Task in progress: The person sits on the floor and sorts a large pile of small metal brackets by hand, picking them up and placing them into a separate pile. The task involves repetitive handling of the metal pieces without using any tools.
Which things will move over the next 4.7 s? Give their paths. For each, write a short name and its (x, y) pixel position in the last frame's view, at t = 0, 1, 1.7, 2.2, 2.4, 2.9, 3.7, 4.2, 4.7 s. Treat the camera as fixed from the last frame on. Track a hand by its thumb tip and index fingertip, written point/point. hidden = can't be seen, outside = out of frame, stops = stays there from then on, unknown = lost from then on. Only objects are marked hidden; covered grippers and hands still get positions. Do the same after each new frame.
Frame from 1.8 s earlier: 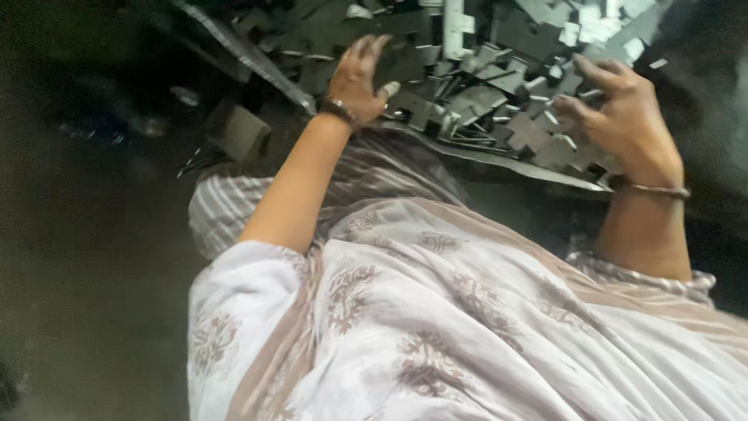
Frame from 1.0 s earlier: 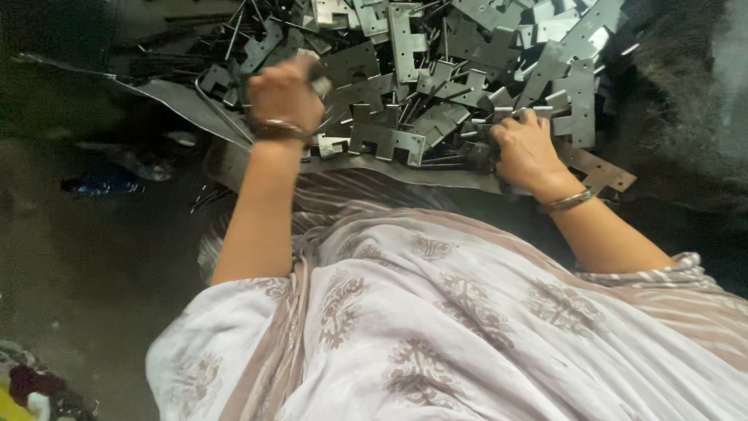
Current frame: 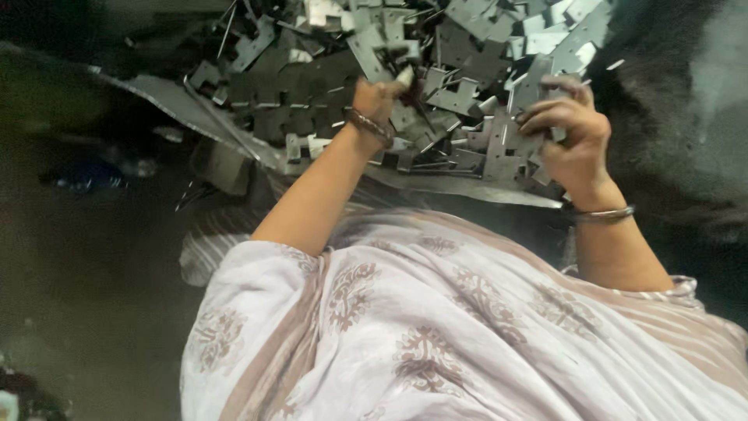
notched steel hinge plate: (383, 70) (705, 90) (725, 78) hidden hidden hidden hidden hidden hidden
notched steel hinge plate: (535, 99) (687, 67) (657, 82) (657, 82) (657, 82) hidden hidden hidden hidden
notched steel hinge plate: hidden (349, 103) (373, 51) (415, 93) (394, 81) (396, 111) (710, 55) (703, 88) (703, 88)
notched steel hinge plate: hidden hidden (555, 36) (551, 59) (590, 72) (414, 112) (695, 46) (684, 61) (684, 61)
notched steel hinge plate: hidden hidden hidden hidden hidden hidden hidden (373, 46) (403, 65)
notched steel hinge plate: hidden hidden hidden hidden hidden hidden hidden (435, 10) (463, 33)
left hand: (409, 82)/(413, 74) (352, 112)/(335, 83) (404, 60)/(391, 36) (431, 86)/(430, 73) (401, 83)/(408, 66) (428, 80)/(452, 84) (371, 125)/(377, 101) (379, 68)/(385, 47) (405, 61)/(409, 54)
right hand: (530, 124)/(532, 94) (650, 87)/(685, 45) (567, 46)/(568, 34) (580, 58)/(584, 43) (602, 59)/(604, 41) (427, 130)/(414, 79) (686, 79)/(715, 36) (483, 65)/(486, 43) (533, 75)/(533, 46)

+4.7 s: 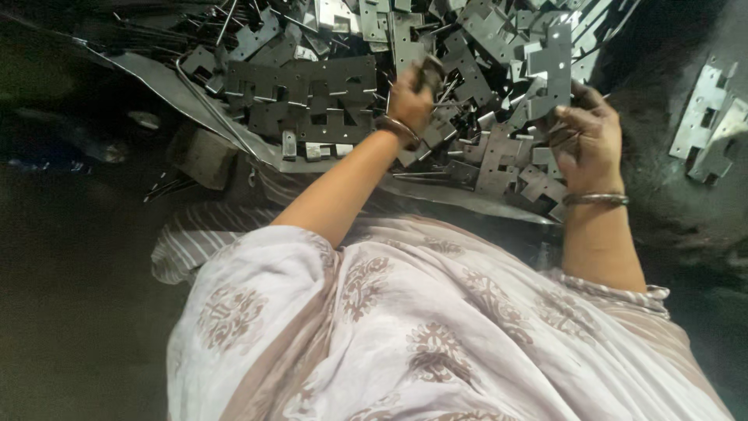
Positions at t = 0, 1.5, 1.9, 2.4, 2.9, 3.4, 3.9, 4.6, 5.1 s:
notched steel hinge plate: (428, 80) (699, 121) (694, 146) hidden hidden hidden hidden hidden hidden
notched steel hinge plate: (552, 68) (705, 109) (691, 129) (691, 129) (691, 129) hidden hidden hidden hidden
notched steel hinge plate: hidden (306, 53) (416, 97) (404, 109) (316, 64) (398, 99) (615, 84) (665, 136) hidden
notched steel hinge plate: hidden hidden hidden (448, 137) (545, 124) (415, 117) (629, 81) (654, 132) hidden
left hand: (425, 75)/(429, 68) (299, 51)/(294, 19) (400, 96)/(403, 89) (409, 102)/(416, 84) (329, 55)/(338, 56) (400, 76)/(417, 97) (348, 82)/(309, 45) (346, 83)/(333, 42) unknown
right hand: (557, 105)/(559, 78) (698, 125)/(682, 127) (429, 153)/(425, 146) (463, 153)/(450, 147) (536, 112)/(537, 107) (418, 144)/(406, 110) (609, 129)/(631, 97) (524, 137)/(518, 111) (438, 166)/(427, 158)

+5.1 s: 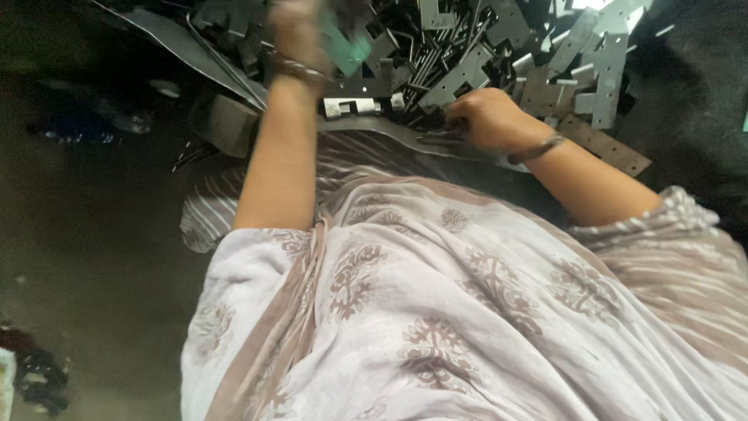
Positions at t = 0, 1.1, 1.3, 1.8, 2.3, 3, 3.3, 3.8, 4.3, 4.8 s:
notched steel hinge plate: hidden (398, 63) (393, 72) (386, 76) (389, 75) (339, 59) (331, 57) (421, 59) outside outside
notched steel hinge plate: (442, 119) (712, 11) (745, 35) (716, 51) (728, 45) hidden hidden hidden hidden hidden
notched steel hinge plate: (458, 77) (458, 77) (458, 77) (458, 77) (458, 77) (458, 77) (454, 77) (438, 69) outside outside
right hand: (463, 126)/(451, 118) (715, 8)/(704, 4) (739, 46)/(746, 30) outside (708, 90)/(741, 76) (501, 82)/(497, 44) (480, 66)/(476, 20) (471, 81)/(470, 63) (690, 16)/(690, 6) (604, 11)/outside

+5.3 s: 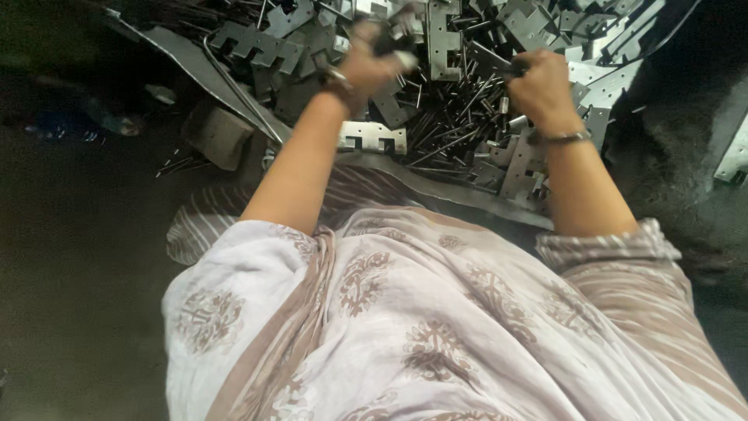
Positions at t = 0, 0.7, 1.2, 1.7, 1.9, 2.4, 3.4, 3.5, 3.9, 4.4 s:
notched steel hinge plate: (386, 35) (427, 58) (503, 105) outside outside hidden hidden hidden hidden hidden
notched steel hinge plate: (497, 61) (606, 65) (520, 95) (743, 86) (733, 120) hidden hidden hidden hidden hidden
notched steel hinge plate: hidden hidden hidden (336, 77) (380, 61) (444, 95) (401, 101) (431, 123) (501, 122) outside
notched steel hinge plate: hidden hidden hidden (525, 161) (525, 161) (522, 148) (579, 118) (562, 102) (518, 112) outside
notched steel hinge plate: hidden hidden hidden hidden hidden hidden (367, 131) (367, 131) (367, 131) (384, 128)
left hand: (392, 74)/(404, 42) (443, 53)/(455, 76) (489, 124)/(483, 91) (352, 91)/(356, 71) (368, 62)/(367, 37) (441, 93)/(449, 99) (433, 111)/(441, 106) (438, 109)/(449, 108) (492, 149)/(477, 101) (382, 141)/(381, 105)
right hand: (512, 78)/(514, 63) (568, 79)/(614, 25) (525, 135)/(519, 101) (732, 143)/(736, 131) (540, 141)/(547, 106) (535, 166)/(536, 156) (591, 115)/(593, 94) (563, 114)/(572, 87) (534, 142)/(531, 102) (745, 133)/outside

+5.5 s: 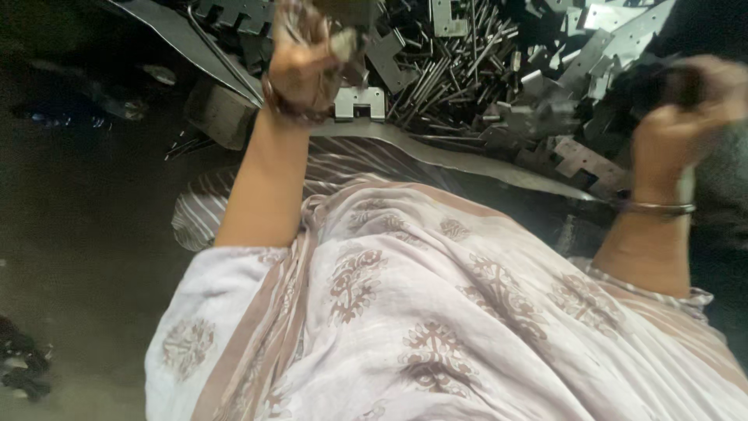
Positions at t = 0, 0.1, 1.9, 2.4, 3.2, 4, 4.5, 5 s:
notched steel hinge plate: (339, 29) (369, 50) outside hidden hidden hidden hidden hidden
notched steel hinge plate: (684, 84) (679, 61) outside hidden hidden hidden hidden hidden
notched steel hinge plate: (360, 103) (360, 103) (325, 98) (339, 38) (392, 47) (404, 71) (513, 79) outside
notched steel hinge plate: hidden hidden hidden (575, 66) (633, 27) (551, 49) (529, 78) outside
left hand: (354, 48)/(360, 30) (372, 36)/(373, 12) (379, 104)/(372, 93) (326, 53)/(340, 32) (414, 48)/(415, 42) (420, 45)/(427, 30) (472, 110)/(467, 78) (353, 94)/(358, 63)
right hand: (678, 99)/(668, 76) (701, 97)/(691, 74) (746, 69)/outside (562, 105)/(552, 82) (635, 62)/(650, 34) (528, 98)/(533, 51) (551, 101)/(547, 66) outside

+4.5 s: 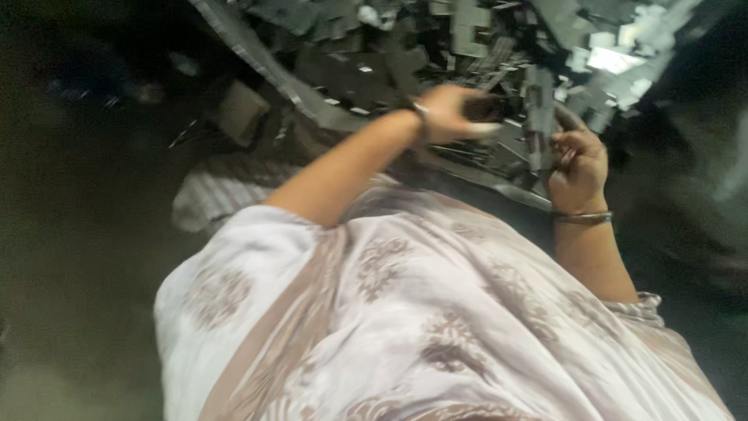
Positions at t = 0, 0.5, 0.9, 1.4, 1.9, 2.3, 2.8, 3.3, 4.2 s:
notched steel hinge plate: (528, 115) (741, 147) hidden hidden hidden hidden hidden hidden hidden
notched steel hinge plate: (541, 117) (746, 141) hidden hidden hidden hidden hidden hidden hidden
notched steel hinge plate: hidden (364, 81) (388, 57) (456, 92) (429, 68) (443, 106) (595, 113) outside hidden
notched steel hinge plate: hidden hidden hidden (616, 124) (544, 123) (569, 86) (602, 101) outside hidden
left hand: (486, 136)/(484, 108) (373, 104)/(383, 77) (381, 43)/(381, 11) (447, 97)/(453, 80) (425, 106)/(428, 87) (456, 106)/(471, 94) (403, 122)/(415, 91) (380, 99)/(396, 85) (462, 67)/(459, 68)
right hand: (559, 141)/(559, 110) outside (577, 112)/(599, 92) (597, 116)/(615, 115) (550, 133)/(546, 115) (560, 97)/(590, 49) (610, 115)/(607, 101) (631, 144)/(643, 102) (718, 109)/(664, 84)

